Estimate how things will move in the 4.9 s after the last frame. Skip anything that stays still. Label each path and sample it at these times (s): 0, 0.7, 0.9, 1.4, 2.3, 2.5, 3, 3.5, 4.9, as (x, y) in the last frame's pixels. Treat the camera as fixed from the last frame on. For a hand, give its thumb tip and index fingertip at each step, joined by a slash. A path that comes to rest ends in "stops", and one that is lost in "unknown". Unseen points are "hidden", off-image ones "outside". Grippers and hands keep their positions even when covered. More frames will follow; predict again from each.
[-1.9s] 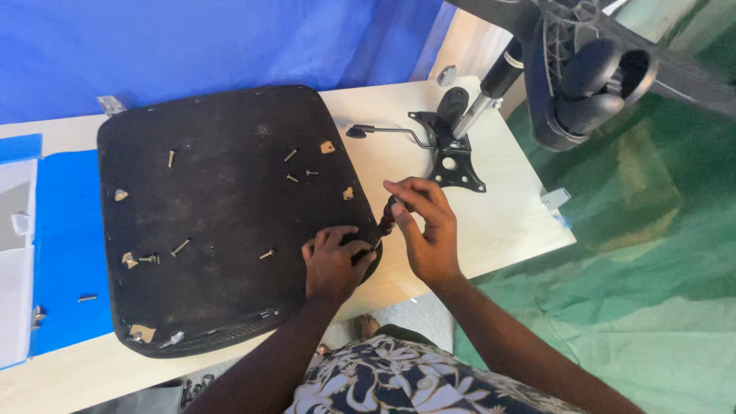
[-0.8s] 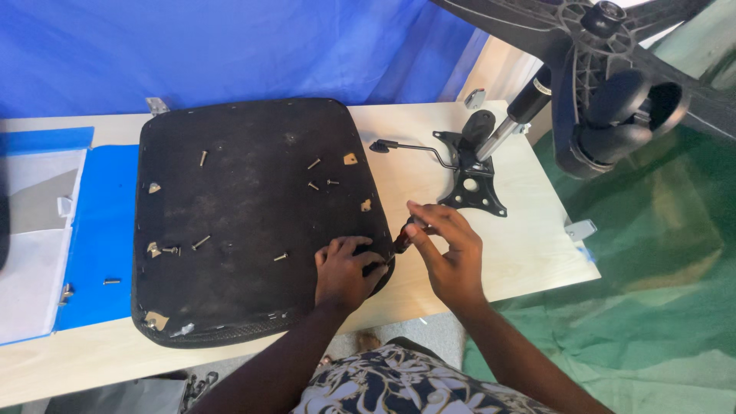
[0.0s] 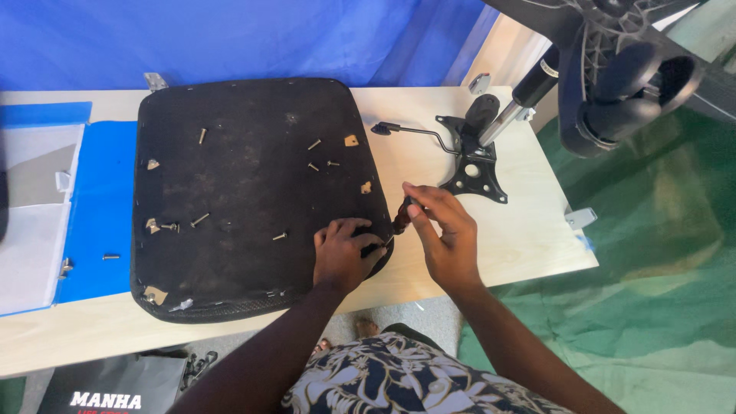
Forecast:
red and black screwdriver: (400, 221) (404, 219) (400, 226) (404, 223) (403, 217) (400, 218) (403, 217) (402, 221) (420, 198)
left hand: (381, 254)/(377, 244) (382, 252)/(377, 242) (382, 253)/(377, 242) (382, 252)/(377, 242) (381, 249)/(378, 240) (380, 249)/(377, 241) (381, 250)/(377, 243) (375, 243)/(374, 231) (352, 195)/(353, 197)
right hand: (412, 210)/(405, 189) (422, 209)/(409, 185) (404, 217)/(403, 195) (413, 208)/(411, 187) (407, 211)/(409, 179) (402, 212)/(407, 182) (408, 207)/(418, 177) (408, 213)/(413, 182) (433, 180)/(440, 149)

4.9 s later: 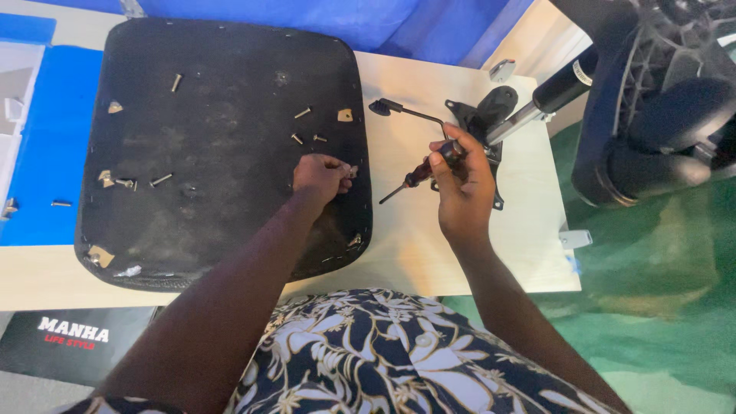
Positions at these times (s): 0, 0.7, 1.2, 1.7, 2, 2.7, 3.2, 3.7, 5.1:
red and black screwdriver: (419, 174) (382, 152) (365, 149) (355, 149) (352, 149) (357, 147) (359, 148) (356, 146) (352, 149)
left hand: (349, 165)/(350, 168) (340, 170)/(339, 173) (333, 170)/(336, 174) (332, 170)/(338, 173) (336, 170)/(340, 174) (317, 156)/(344, 180) (320, 161)/(344, 178) (318, 162)/(342, 180) (313, 160)/(341, 180)
right hand: (435, 157)/(448, 128) (393, 138)/(405, 107) (376, 133)/(386, 102) (357, 137)/(363, 100) (351, 134)/(359, 100) (365, 134)/(365, 98) (362, 124)/(357, 104) (361, 120)/(353, 96) (339, 136)/(336, 115)

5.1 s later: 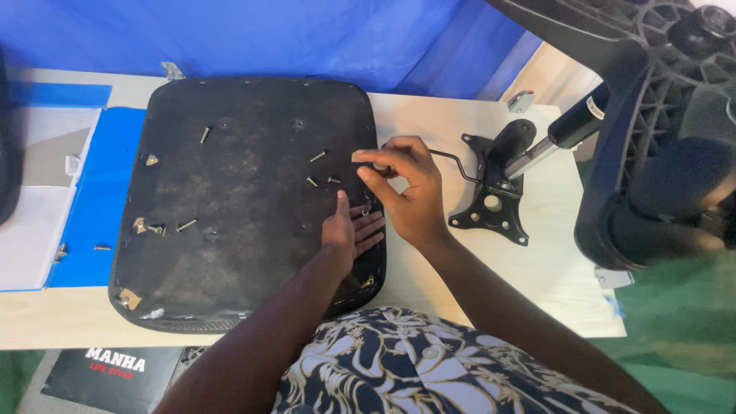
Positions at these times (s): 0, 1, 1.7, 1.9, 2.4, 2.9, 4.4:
right hand: (362, 171)/(358, 153) (380, 173)/(371, 150) (371, 174)/(369, 152) (390, 171)/(378, 146) (387, 160)/(375, 135) (388, 161)/(377, 133) (368, 172)/(365, 149)

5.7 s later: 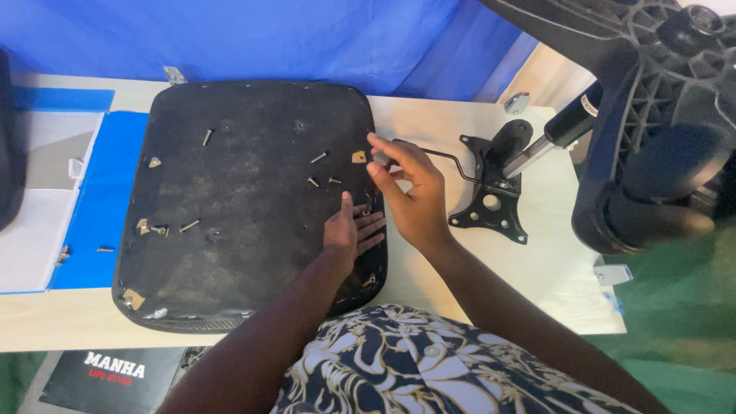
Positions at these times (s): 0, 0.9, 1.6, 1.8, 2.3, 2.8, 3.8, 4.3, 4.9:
right hand: (374, 170)/(372, 140) (389, 160)/(377, 138) (375, 166)/(371, 144) (385, 161)/(369, 141) (382, 161)/(373, 141) (374, 167)/(366, 145) (385, 162)/(370, 140) stops

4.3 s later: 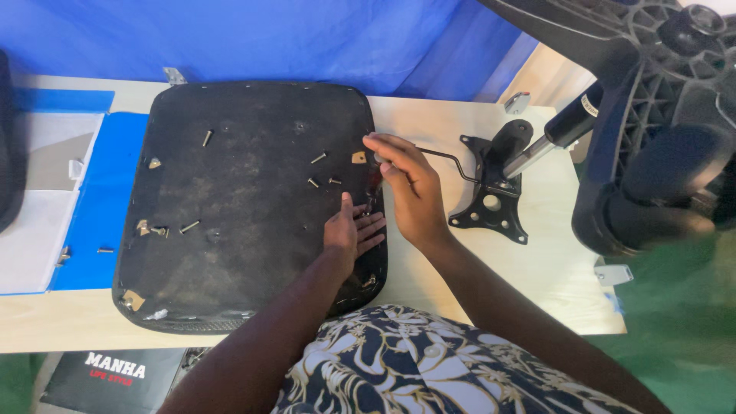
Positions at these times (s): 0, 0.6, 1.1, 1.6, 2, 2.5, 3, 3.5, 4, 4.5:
right hand: (386, 165)/(368, 141) (383, 166)/(370, 149) (384, 166)/(371, 145) (382, 167)/(371, 147) (383, 166)/(368, 146) (379, 170)/(367, 145) (382, 167)/(368, 144) (383, 166)/(369, 141) (371, 167)/(362, 143) (363, 169)/(356, 143)

